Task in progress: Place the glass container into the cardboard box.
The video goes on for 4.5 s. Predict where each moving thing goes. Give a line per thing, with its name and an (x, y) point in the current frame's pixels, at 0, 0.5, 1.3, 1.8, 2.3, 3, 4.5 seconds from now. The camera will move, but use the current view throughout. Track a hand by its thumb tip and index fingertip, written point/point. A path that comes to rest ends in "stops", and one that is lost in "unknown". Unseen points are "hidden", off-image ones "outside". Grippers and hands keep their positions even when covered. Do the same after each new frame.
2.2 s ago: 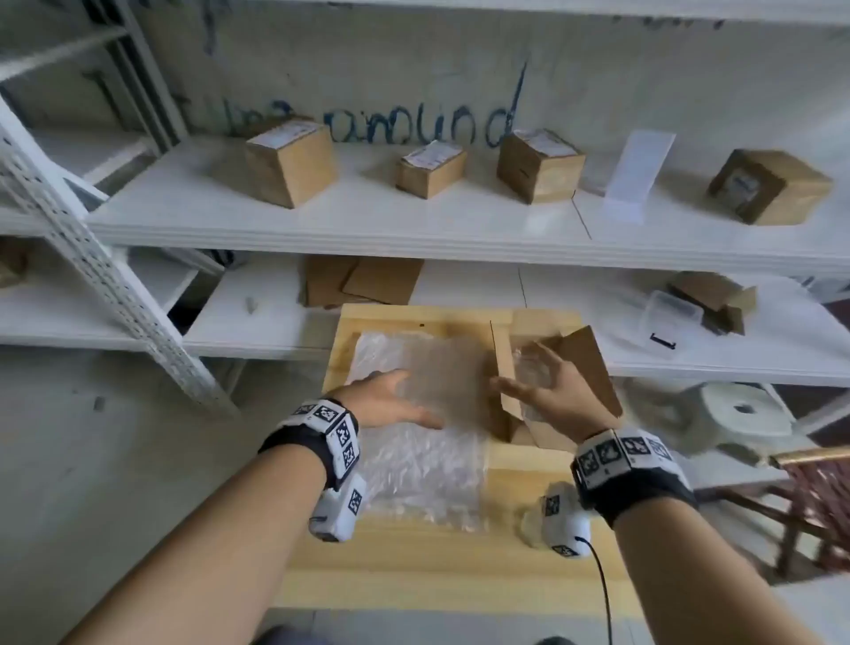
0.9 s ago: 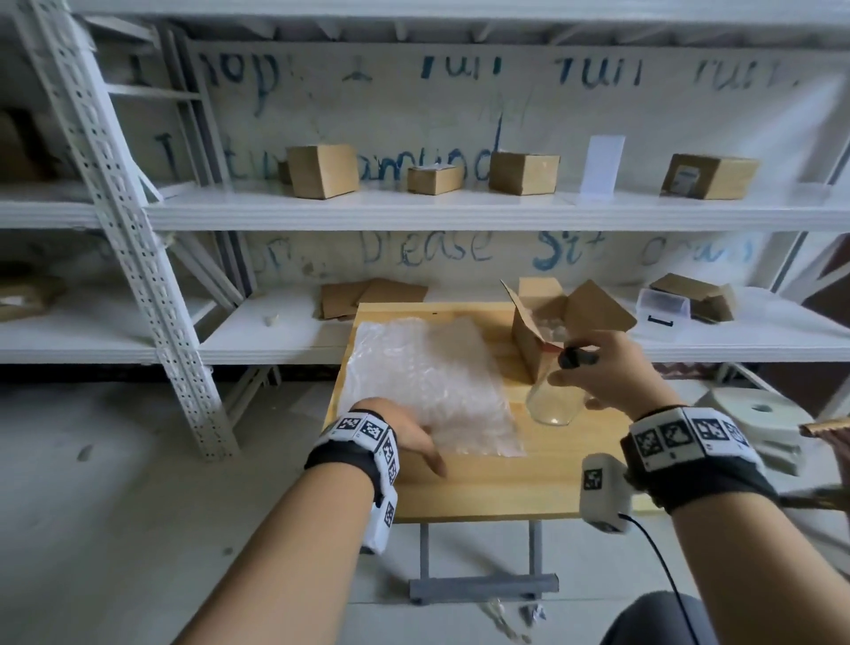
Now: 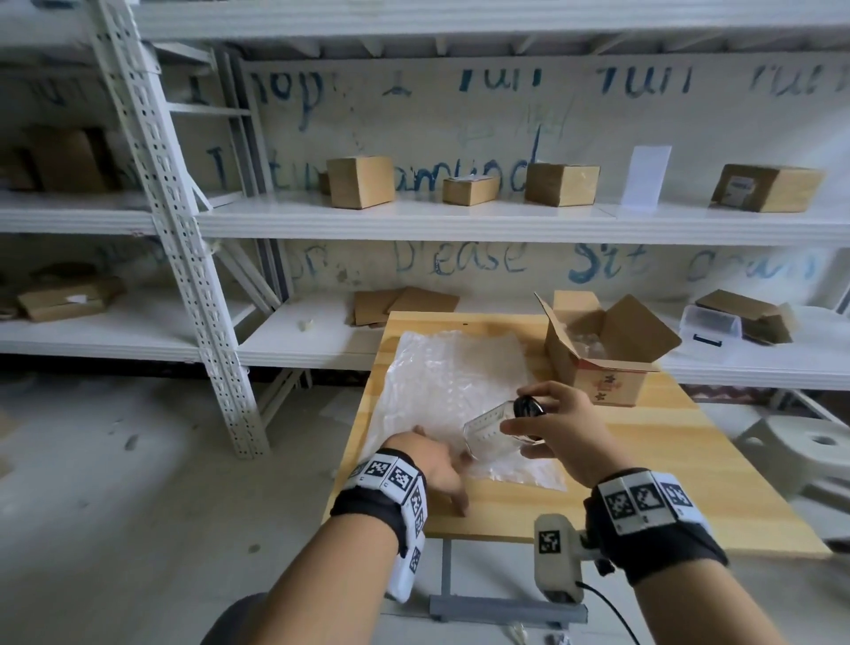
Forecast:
clear glass jar with black lid: (498, 428) (500, 430) (511, 427) (508, 426) (551, 410) (588, 423) (597, 365)
open cardboard box: (600, 354) (600, 354) (600, 354) (600, 354) (600, 354) (595, 355) (568, 391)
left hand: (472, 507)/(448, 462) (471, 511)/(463, 466) (416, 446)/(422, 441) (402, 435)/(418, 427) (505, 365)/(507, 341) (567, 366)/(581, 344) (571, 378)/(544, 376)
right hand: (502, 432)/(515, 402) (513, 430)/(527, 412) (530, 413)/(533, 416) (524, 416)/(531, 414) (569, 396)/(580, 391) (605, 403)/(618, 395) (633, 335)/(631, 338)

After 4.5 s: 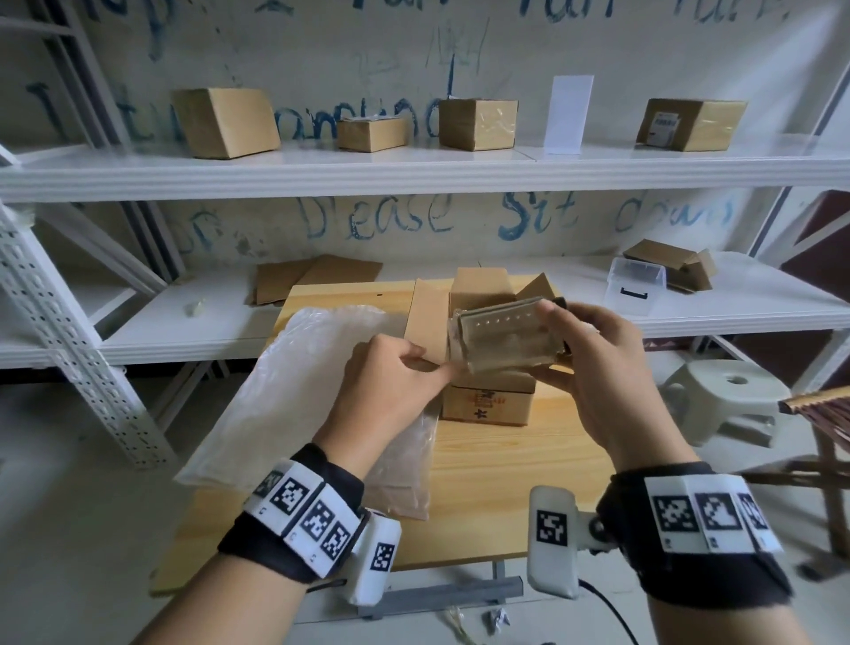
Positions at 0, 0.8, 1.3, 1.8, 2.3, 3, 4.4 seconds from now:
clear glass jar with black lid: (509, 338) (518, 350) (514, 360) (529, 336) (493, 344) (473, 336) (483, 341)
open cardboard box: (487, 366) (494, 354) (491, 351) (494, 362) (486, 353) (496, 349) (497, 354)
left hand: (470, 362)/(443, 358) (504, 400)/(471, 335) (492, 402)/(463, 371) (498, 401)/(468, 385) (498, 399)/(470, 386) (491, 398)/(474, 388) (481, 409)/(474, 343)
right hand: (542, 302)/(543, 304) (547, 315)/(534, 338) (544, 317)/(541, 354) (568, 290)/(582, 306) (500, 316)/(519, 332) (483, 341)/(491, 312) (527, 389)/(483, 378)

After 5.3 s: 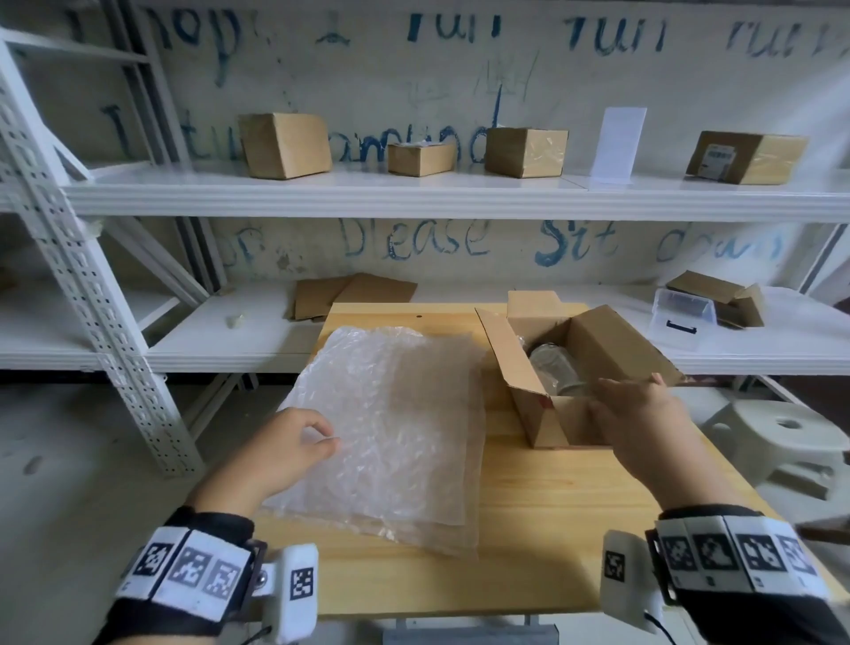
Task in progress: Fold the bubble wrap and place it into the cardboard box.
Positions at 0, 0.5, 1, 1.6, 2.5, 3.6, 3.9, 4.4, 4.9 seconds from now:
bubble wrap sheet: (392, 426) (397, 433) (410, 433) (410, 438) (409, 453) (371, 456) (381, 461) (388, 453) (401, 445)
left hand: (341, 440)/(337, 436) (358, 454)/(360, 428) (373, 502)/(371, 439) (337, 512)/(349, 448) (320, 450)/(304, 399) (279, 415)/(274, 379) (282, 441)/(298, 380) (286, 426)/(282, 371) (307, 410)/(288, 390)
right hand: (604, 410)/(590, 411) (516, 415)/(504, 410) (484, 520)/(458, 495) (502, 506)/(480, 500) (511, 489)/(503, 474) (449, 453)/(479, 369) (460, 438)/(434, 396) (460, 425)/(478, 337) (490, 401)/(489, 378)

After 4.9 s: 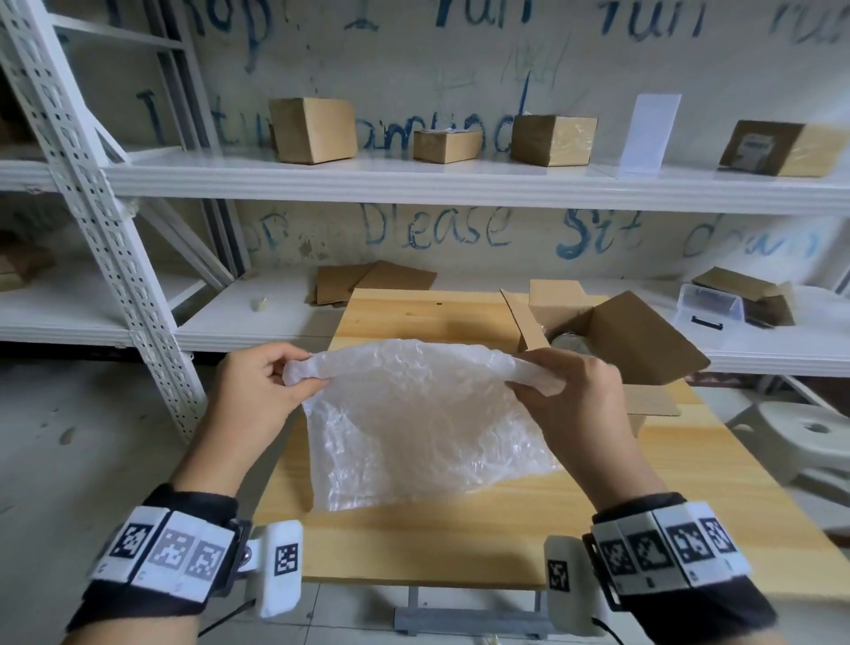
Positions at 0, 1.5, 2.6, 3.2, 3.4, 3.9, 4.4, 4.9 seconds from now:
bubble wrap sheet: (425, 420) (460, 397) (463, 359) (440, 371) (440, 379) (406, 355) (422, 388) (443, 396)
left hand: (334, 384)/(317, 363) (391, 391)/(368, 357) (365, 355)/(341, 320) (343, 321)/(402, 321) (392, 354)/(403, 334) (376, 370)/(371, 334) (375, 358)/(381, 348) (397, 362)/(397, 363)
right hand: (513, 382)/(513, 359) (565, 337)/(557, 332) (569, 352)/(559, 365) (523, 366)/(518, 358) (520, 370)/(522, 365) (502, 380)/(519, 350) (494, 381)/(479, 393) (493, 383)/(480, 372)

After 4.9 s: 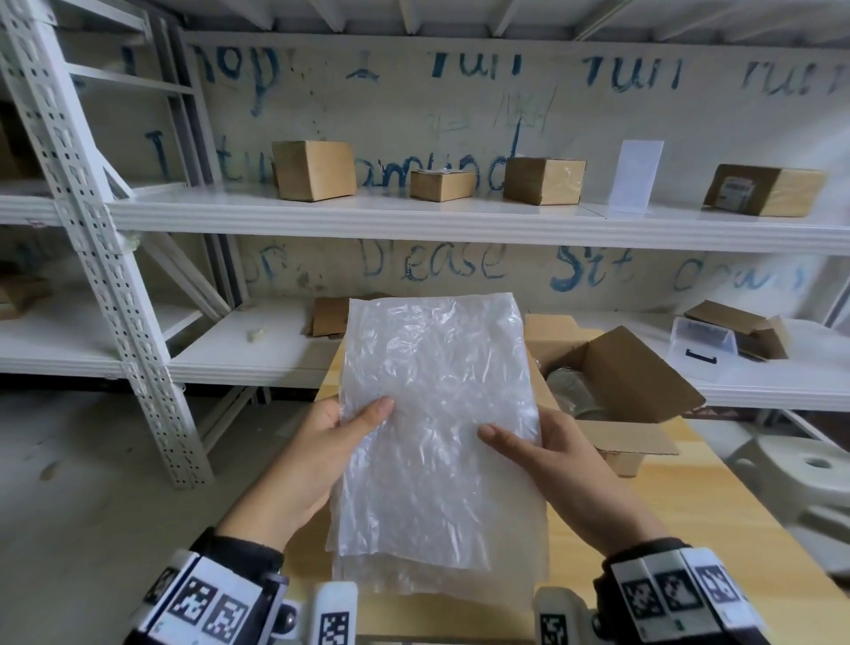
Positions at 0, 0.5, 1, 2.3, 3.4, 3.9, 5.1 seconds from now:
open cardboard box: (603, 402) (603, 402) (603, 402) (603, 402) (560, 481) (503, 507) (501, 486)
bubble wrap sheet: (438, 436) (461, 400) (452, 416) (585, 387) (543, 399) (480, 415) (487, 393)
left hand: (392, 401)/(392, 401) (429, 437)/(387, 417) (422, 421)/(415, 405) (516, 401)/(524, 426) (482, 396)/(484, 413) (416, 433)/(429, 445) (462, 435)/(473, 420)
right hand: (488, 424)/(475, 411) (512, 396)/(503, 384) (493, 422)/(485, 409) (640, 378)/(656, 367) (618, 423)/(632, 437) (553, 435)/(579, 452) (504, 458)/(513, 410)

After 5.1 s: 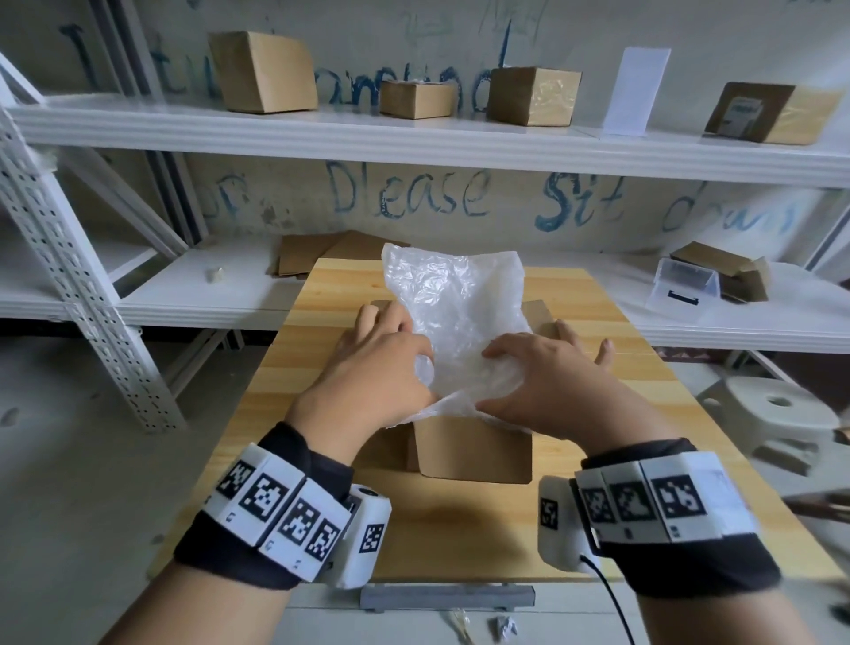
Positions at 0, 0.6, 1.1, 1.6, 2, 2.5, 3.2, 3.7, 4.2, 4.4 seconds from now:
bubble wrap sheet: (456, 330) (453, 327) (455, 328) (449, 328) (449, 332) (442, 310) (447, 321) (463, 320) (411, 325) (413, 323)
left hand: (426, 374)/(440, 359) (424, 358)/(441, 362) (437, 372)/(447, 361) (443, 382)/(433, 381) (446, 400)/(433, 366) (443, 402)/(427, 362) (449, 389)/(421, 415) (432, 395)/(435, 369) (420, 391)/(396, 422) (456, 394)/(409, 434)
right hand: (471, 398)/(484, 348) (464, 400)/(480, 350) (487, 385)/(504, 413) (493, 378)/(471, 356) (491, 397)/(475, 348) (450, 420)/(444, 338) (498, 366)/(477, 367) (511, 397)/(522, 425) (451, 425)/(489, 431) (462, 427)/(516, 431)

